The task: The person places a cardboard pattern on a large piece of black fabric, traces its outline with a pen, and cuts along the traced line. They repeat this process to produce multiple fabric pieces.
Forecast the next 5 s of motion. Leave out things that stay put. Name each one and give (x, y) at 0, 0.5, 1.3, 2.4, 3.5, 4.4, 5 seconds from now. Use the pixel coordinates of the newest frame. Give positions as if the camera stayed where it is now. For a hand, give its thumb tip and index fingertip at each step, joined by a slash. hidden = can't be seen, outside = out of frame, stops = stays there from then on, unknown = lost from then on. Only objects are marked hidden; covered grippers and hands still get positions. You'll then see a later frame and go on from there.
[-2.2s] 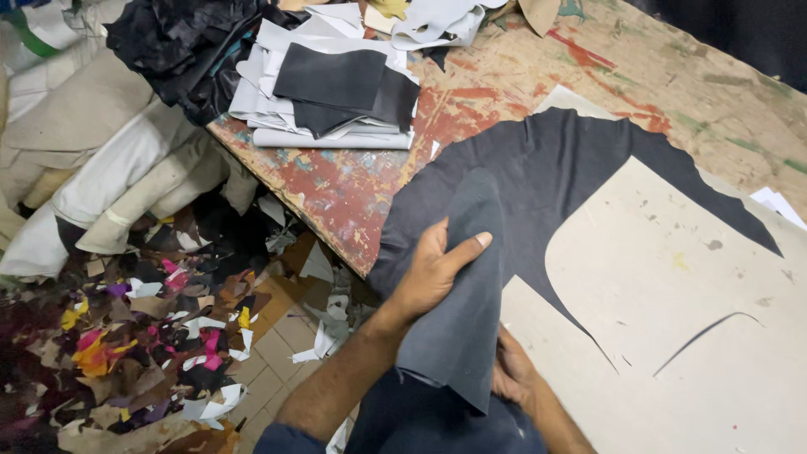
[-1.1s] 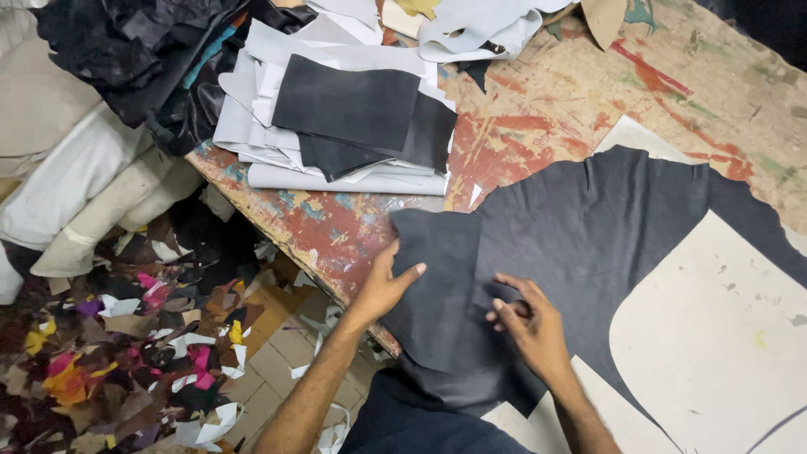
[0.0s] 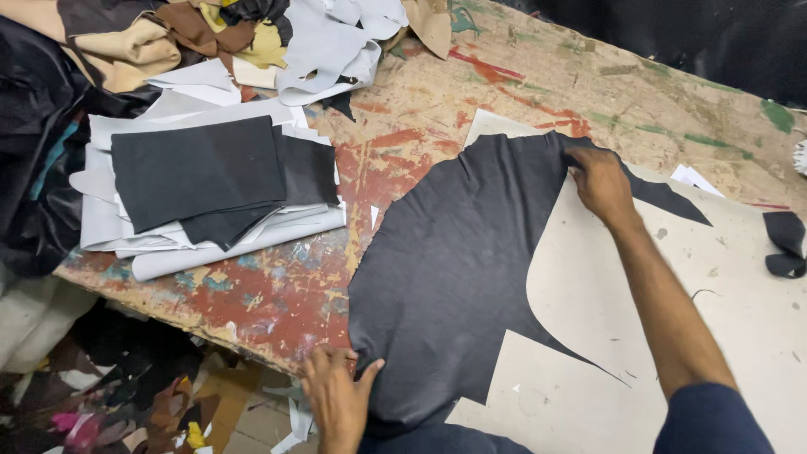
large black leather-like fabric: (448, 271) (444, 266) outside (677, 446) outside (658, 439) (689, 433)
left hand: (374, 353)/(353, 352) (375, 413)/(352, 378) (319, 378)/(327, 349) (495, 299)/(479, 296) (413, 314)/(391, 297) (344, 356)/(256, 330) (458, 299)/(436, 267)
right hand: (570, 171)/(568, 147) (557, 162)/(558, 138) outside outside outside outside/(720, 452) (595, 419)/(619, 372)

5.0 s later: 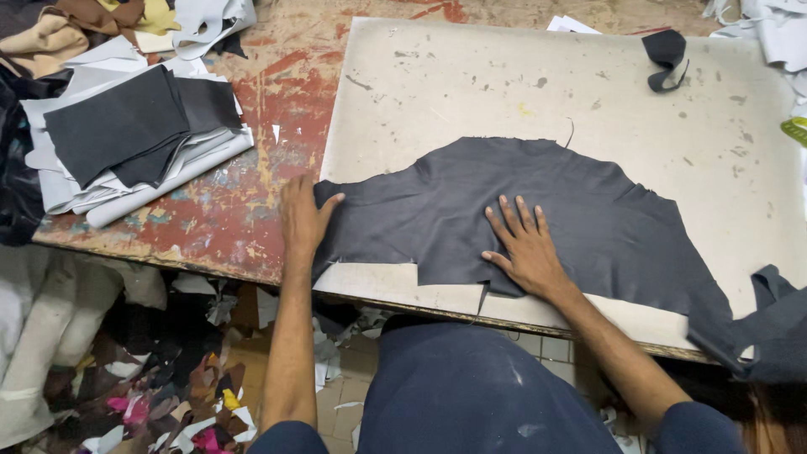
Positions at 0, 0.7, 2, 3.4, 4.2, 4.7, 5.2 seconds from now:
large black leather-like fabric: (511, 217) (479, 209) (479, 200) (424, 206) (412, 201) (414, 203) (410, 177)
left hand: (337, 200)/(307, 181) (367, 178)/(353, 180) (302, 186)/(280, 180) (268, 198)/(222, 175) (617, 295)/(626, 253) (321, 208)/(291, 184) (239, 157)/(203, 143)
right hand: (484, 257)/(490, 211) (617, 181)/(628, 183) (664, 264)/(677, 259) (616, 278)/(602, 258) (596, 324)/(587, 305) (506, 299)/(498, 261) (400, 240)/(378, 206)

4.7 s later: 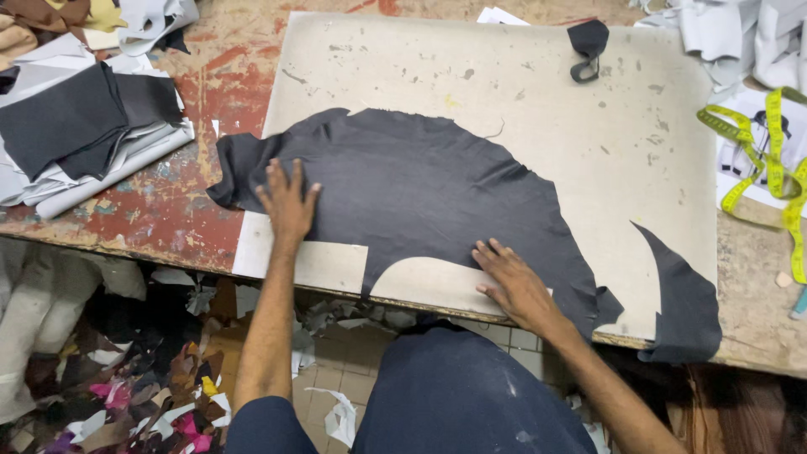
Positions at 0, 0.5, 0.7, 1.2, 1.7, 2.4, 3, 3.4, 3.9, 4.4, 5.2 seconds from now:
large black leather-like fabric: (403, 189) (404, 165) (401, 168) (418, 159) (409, 162) (415, 173) (414, 183) (415, 184) (428, 168) (428, 176) (670, 295)
left hand: (319, 186)/(293, 162) (253, 133)/(222, 118) (227, 116)/(204, 107) (313, 146)/(310, 111) (185, 155)/(181, 154) (249, 141)/(210, 132) (240, 119)/(234, 119) (236, 116)/(230, 118) (390, 176)/(368, 136) (608, 336)/(612, 262) (577, 290)/(586, 264)
right hand: (477, 288)/(474, 252) (384, 223)/(367, 189) (359, 200)/(340, 172) (346, 195)/(337, 166) (334, 191)/(321, 166) (307, 175)/(295, 143) (527, 223)/(537, 194) (541, 226)/(549, 197) (611, 269)/(638, 256) (642, 300)/(635, 293) outside

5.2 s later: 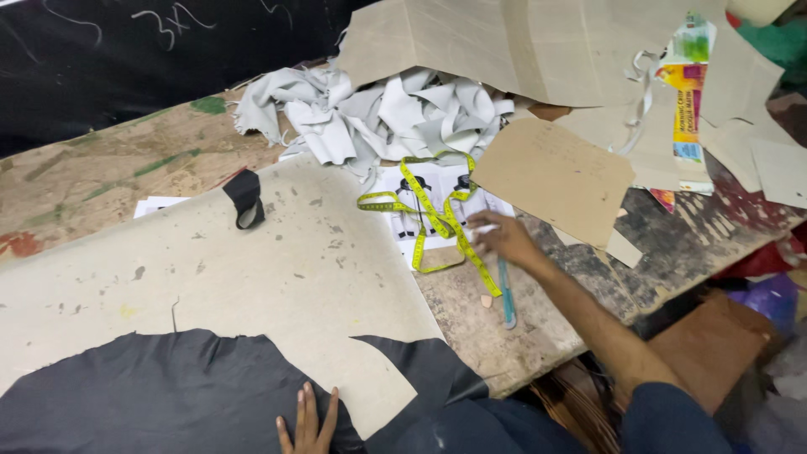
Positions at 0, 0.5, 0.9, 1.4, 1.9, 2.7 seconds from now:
large taped cardboard pattern: (492, 44) (492, 44) (492, 44) (465, 18) (357, 137) (84, 417)
left hand: (334, 420)/(328, 390) (352, 375)/(345, 352) unknown
right hand: (478, 237)/(469, 223) (469, 185)/(465, 171) (548, 161)/(550, 145) (500, 50)/(489, 57) (412, 186)/(406, 178) (317, 372)/(324, 349)

